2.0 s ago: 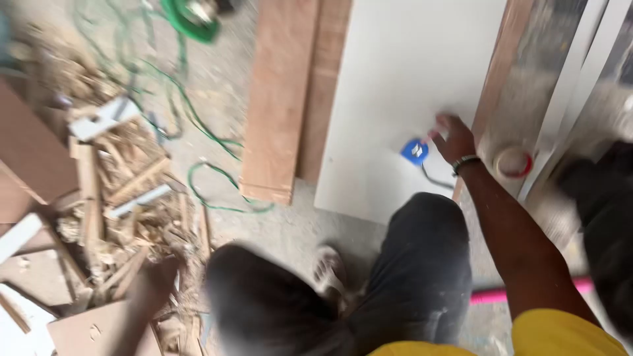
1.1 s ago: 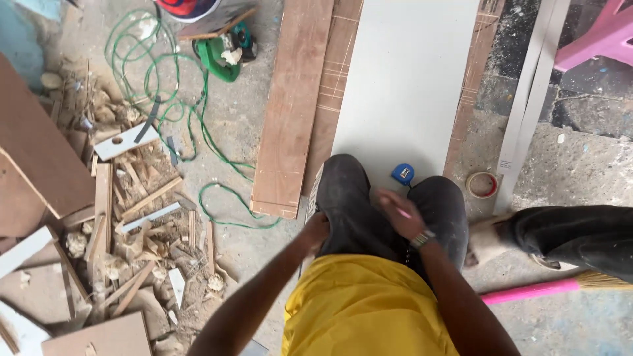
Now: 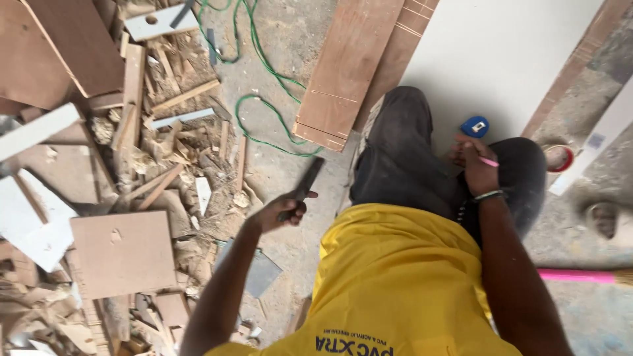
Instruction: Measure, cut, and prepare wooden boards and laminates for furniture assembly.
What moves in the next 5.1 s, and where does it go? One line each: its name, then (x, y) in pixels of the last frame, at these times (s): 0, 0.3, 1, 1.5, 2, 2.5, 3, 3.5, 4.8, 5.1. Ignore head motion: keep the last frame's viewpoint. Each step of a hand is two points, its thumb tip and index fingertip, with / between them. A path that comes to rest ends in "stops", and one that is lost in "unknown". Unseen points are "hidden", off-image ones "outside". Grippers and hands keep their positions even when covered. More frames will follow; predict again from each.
black smartphone: (302, 188) (319, 161) (329, 155) (320, 154) (326, 155) (323, 156) (324, 156) (345, 164) (347, 178) (342, 182)
pink pen: (488, 161) (489, 163) (498, 185) (495, 184) (494, 184) (492, 185) (490, 185) (433, 177) (402, 181) (394, 179)
left hand: (301, 207)/(315, 197) (302, 191)/(340, 150) (313, 146)/(340, 135) (270, 140)/(331, 138) (279, 140)/(342, 140) (278, 142)/(333, 141) (277, 141)/(335, 140) (304, 138)/(360, 141) (319, 142)/(368, 160) (313, 145)/(363, 167)
right hand: (467, 141)/(456, 138) (467, 144)/(458, 141) (482, 163)/(473, 159) (479, 162)/(470, 159) (477, 162)/(469, 159) (474, 162)/(466, 159) (471, 162)/(465, 159) (405, 158)/(395, 148) (369, 176)/(368, 178) (363, 181)/(363, 183)

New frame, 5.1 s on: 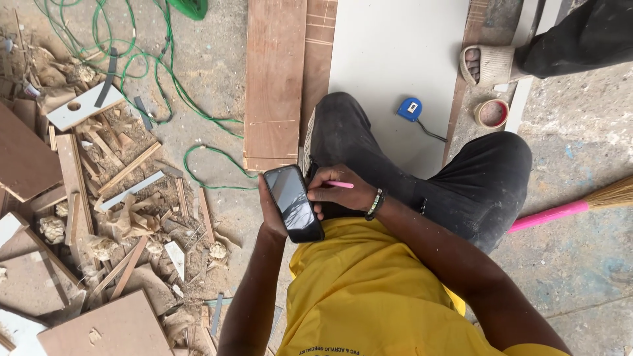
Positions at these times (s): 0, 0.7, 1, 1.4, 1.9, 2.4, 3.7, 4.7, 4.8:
black smartphone: (294, 203) (300, 190) (308, 197) (308, 197) (306, 194) (304, 192) (292, 190) stops
pink pen: (339, 184) (353, 179) (342, 173) (337, 175) (333, 171) (333, 171) (318, 190) (325, 186) (325, 185)
left hand: (254, 176)/(309, 182) (254, 172)/(316, 171) (266, 174)/(325, 169) (268, 173)/(321, 167) (267, 172)/(317, 166) (266, 172)/(318, 166) (253, 176)/(298, 163) (255, 172)/(306, 161) (255, 172)/(306, 161)
right hand: (310, 195)/(312, 197) (322, 179)/(317, 180) (313, 164)/(312, 161) (311, 177)/(305, 156) (305, 169)/(300, 153) (305, 169)/(303, 148) (292, 189)/(296, 160) (300, 183)/(300, 157) (300, 183)/(301, 157)

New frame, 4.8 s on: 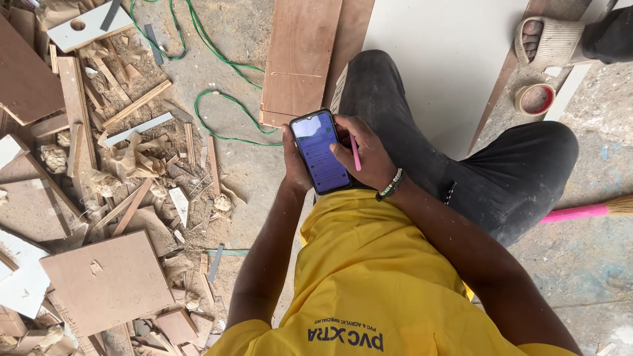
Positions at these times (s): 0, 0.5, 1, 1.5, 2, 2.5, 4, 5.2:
black smartphone: (320, 151) (321, 149) (322, 147) (320, 146) (315, 146) (305, 146) (335, 158) (324, 172)
pink pen: (355, 152) (356, 154) (358, 149) (358, 152) (357, 159) (378, 151) (359, 147) (356, 152)
left hand: (279, 128)/(334, 123) (278, 127)/(334, 122) (281, 125)/(336, 120) (279, 127)/(333, 121) (272, 129)/(329, 124) (260, 126)/(319, 128) (347, 179)/(332, 138) (318, 197)/(335, 143)
right hand: (328, 147)/(332, 118) (332, 150)/(334, 118) (333, 146)/(335, 118) (331, 152)/(333, 120) (331, 164)/(334, 121) (352, 147)/(355, 121) (347, 141)/(357, 142) (342, 142)/(353, 142)

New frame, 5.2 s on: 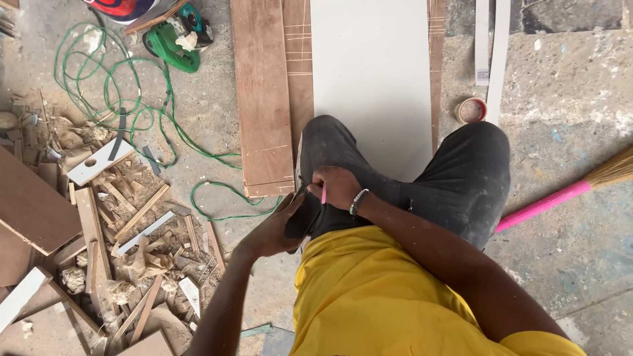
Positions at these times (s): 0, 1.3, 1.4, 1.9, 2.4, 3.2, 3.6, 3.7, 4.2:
pink pen: (324, 193) (454, 105) (461, 100) (512, 81) hidden hidden hidden hidden hidden
white laminate sheet: (372, 79) (372, 79) (372, 79) (372, 79) (372, 79) (377, 40) (363, 36) (364, 37) (379, 52)
left hand: (302, 241)/(304, 190) (288, 197)/(282, 190) (288, 194)/(283, 189) (280, 181)/(279, 177) (311, 147)/(302, 144) (331, 151)/(316, 142) (329, 133)/(319, 137) (326, 132)/(314, 134) (328, 129)/(316, 129)
right hand: (310, 188)/(319, 185) (432, 90)/(415, 100) (440, 84)/(421, 96) (485, 84)/(478, 84) (466, 178)/(463, 174) (438, 182)/(442, 196) (427, 176)/(438, 187) (425, 175)/(436, 187) (422, 170)/(435, 182)

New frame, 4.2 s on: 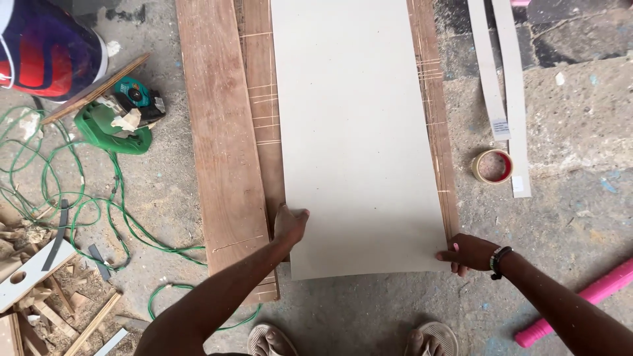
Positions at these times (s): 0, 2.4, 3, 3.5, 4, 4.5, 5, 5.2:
white laminate sheet: (354, 138) (337, 176) (342, 180) (343, 178) (344, 176) (340, 188) stops
left hand: (308, 210)/(294, 210) (298, 233)/(275, 212) stops

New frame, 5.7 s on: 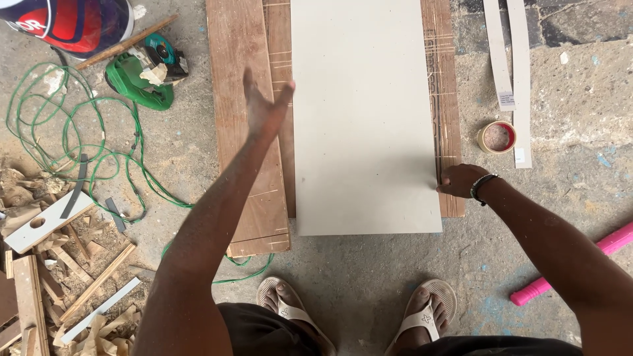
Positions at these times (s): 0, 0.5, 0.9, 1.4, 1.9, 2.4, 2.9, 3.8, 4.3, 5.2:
left hand: (303, 92)/(254, 68) (356, 149)/(341, 106) (314, 179)/(301, 153) (323, 203)/(311, 176) (321, 202)/(310, 177) (323, 191)/(299, 164) (331, 186)/(300, 168) (331, 194)/(302, 173) (329, 202)/(306, 176) (326, 203)/(304, 176)
right hand: (439, 191)/(451, 190) (437, 191)/(452, 192) (437, 191)/(450, 191) (437, 193)/(449, 192) (434, 194)/(447, 192) (436, 194)/(446, 190) (429, 189)/(446, 205) (430, 193)/(446, 202) (430, 194)/(444, 193) (431, 195)/(444, 194)

